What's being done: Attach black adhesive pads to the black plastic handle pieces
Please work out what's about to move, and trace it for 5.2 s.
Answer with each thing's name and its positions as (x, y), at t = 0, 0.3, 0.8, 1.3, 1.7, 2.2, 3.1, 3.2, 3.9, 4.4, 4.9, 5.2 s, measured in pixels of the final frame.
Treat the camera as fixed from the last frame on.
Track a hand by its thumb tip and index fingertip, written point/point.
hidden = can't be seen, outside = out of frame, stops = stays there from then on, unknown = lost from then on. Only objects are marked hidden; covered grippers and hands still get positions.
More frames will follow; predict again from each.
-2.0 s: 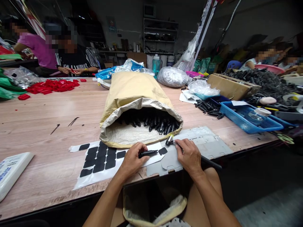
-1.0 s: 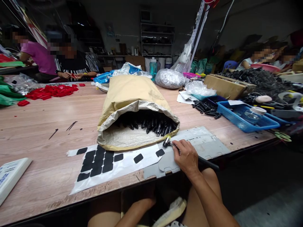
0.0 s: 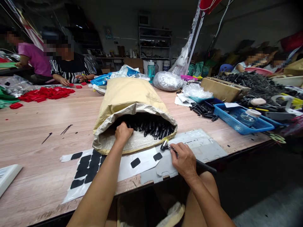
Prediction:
small metal hammer with black grip: (166, 146) (166, 146) (167, 146) (149, 153) (144, 156) (154, 146) (166, 143) stops
black plastic handle piece: hidden (139, 140) (144, 158) (142, 158) (139, 159) (144, 157) (145, 158) (155, 177) hidden hidden hidden hidden
black plastic handle piece: hidden hidden hidden hidden hidden hidden hidden hidden hidden hidden (143, 133) (140, 157)
left hand: (131, 129)/(128, 126) (137, 146)/(139, 141) (144, 162)/(144, 158) (144, 161)/(144, 158) (143, 161)/(143, 160) (143, 161)/(144, 158) (145, 161)/(144, 159) (152, 179)/(154, 179) (147, 191)/(145, 182) (154, 147)/(154, 144) (141, 139)/(142, 137) (140, 164)/(140, 155)
right hand: (173, 150)/(170, 146) (173, 150)/(170, 146) (173, 150)/(170, 146) (158, 159)/(152, 152) (155, 161)/(147, 153) (162, 155)/(156, 147) (172, 148)/(170, 144) stops

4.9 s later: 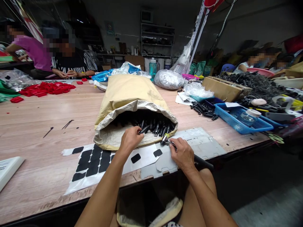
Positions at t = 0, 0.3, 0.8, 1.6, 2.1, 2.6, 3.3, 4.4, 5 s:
small metal hammer with black grip: (166, 141) (166, 141) (166, 141) (151, 149) (152, 147) (160, 143) (167, 142) stops
black plastic handle piece: (144, 130) (140, 153) (147, 154) (142, 155) (143, 154) (142, 155) (142, 155) hidden hidden
left hand: (142, 135)/(143, 133) (140, 159)/(140, 151) (142, 157)/(149, 153) (144, 157)/(146, 154) (144, 157)/(146, 154) (142, 158)/(144, 154) (141, 158)/(143, 154) unknown
right hand: (172, 145)/(170, 141) (172, 145)/(170, 141) (172, 145)/(170, 140) (160, 155)/(154, 147) (158, 156)/(152, 148) (168, 149)/(164, 143) (173, 146)/(171, 142) stops

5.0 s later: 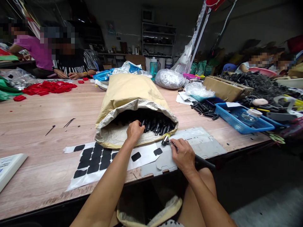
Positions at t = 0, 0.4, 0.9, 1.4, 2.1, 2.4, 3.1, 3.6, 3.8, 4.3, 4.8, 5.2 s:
small metal hammer with black grip: (167, 141) (166, 141) (166, 140) (146, 147) (151, 143) (164, 137) (163, 140) (162, 141) stops
black plastic handle piece: (143, 124) (143, 149) (141, 154) (141, 154) (142, 153) (141, 154) (142, 151) (158, 184) (152, 202) hidden hidden hidden
left hand: (143, 127)/(142, 127) (141, 150)/(141, 149) (143, 157)/(142, 153) (143, 156)/(142, 153) (142, 157)/(142, 153) (141, 157)/(143, 152) (142, 150)/(143, 153) (153, 182)/(153, 189) (153, 207)/(154, 202) (160, 203)/(160, 199) (150, 127)/(148, 121) (141, 143)/(144, 140)
right hand: (174, 145)/(171, 141) (173, 145)/(171, 141) (173, 145)/(170, 140) (153, 155)/(147, 148) (159, 151)/(153, 143) (170, 141)/(167, 137) (171, 143)/(166, 139) stops

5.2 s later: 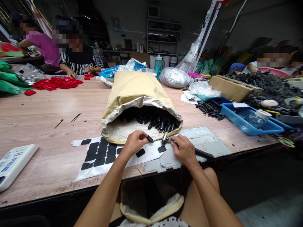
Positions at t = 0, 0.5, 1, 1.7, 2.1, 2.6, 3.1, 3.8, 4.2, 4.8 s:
small metal hammer with black grip: (166, 139) (166, 139) (166, 137) (148, 149) (154, 147) (170, 137) stops
black plastic handle piece: (149, 139) (147, 139) (147, 151) (143, 151) (146, 151) (147, 152) (147, 152) hidden hidden hidden
left hand: (146, 139)/(148, 137) (148, 143)/(150, 139) (148, 153)/(148, 150) (147, 153)/(147, 151) (147, 153)/(148, 150) (148, 154)/(147, 150) (149, 155)/(149, 151) (151, 198)/(156, 191) (159, 206)/(159, 199) (149, 129)/(147, 128)
right hand: (174, 142)/(170, 139) (174, 142)/(170, 139) (173, 142)/(168, 136) (160, 154)/(152, 147) (164, 152)/(157, 146) (177, 142)/(174, 137) stops

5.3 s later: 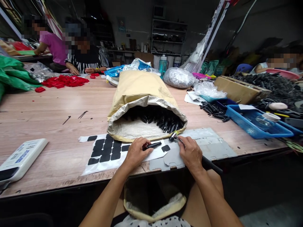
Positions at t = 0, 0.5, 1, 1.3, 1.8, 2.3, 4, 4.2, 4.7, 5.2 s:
small metal hammer with black grip: (174, 137) (159, 142) (160, 138) (161, 138) (174, 138) stops
black plastic handle piece: hidden hidden hidden hidden hidden hidden hidden (143, 126) (149, 128) (154, 141)
right hand: (181, 142)/(179, 137) (165, 149)/(160, 142) (165, 147)/(160, 139) (168, 147)/(163, 139) (182, 143)/(178, 137) stops

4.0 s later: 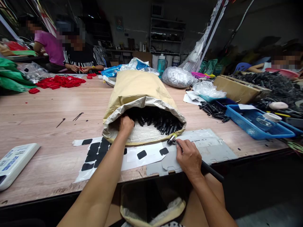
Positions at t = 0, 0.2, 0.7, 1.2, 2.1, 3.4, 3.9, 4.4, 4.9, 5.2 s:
small metal hammer with black grip: (172, 141) (173, 141) (172, 141) (173, 140) (155, 145) (168, 142) stops
black plastic handle piece: hidden (141, 128) (147, 130) (151, 145) (149, 151) (149, 152) hidden hidden hidden hidden
right hand: (179, 146)/(177, 140) (179, 146)/(177, 140) (180, 146)/(177, 140) (179, 146)/(177, 140) (161, 156)/(155, 147) (176, 146)/(173, 141) (176, 147)/(175, 144) stops

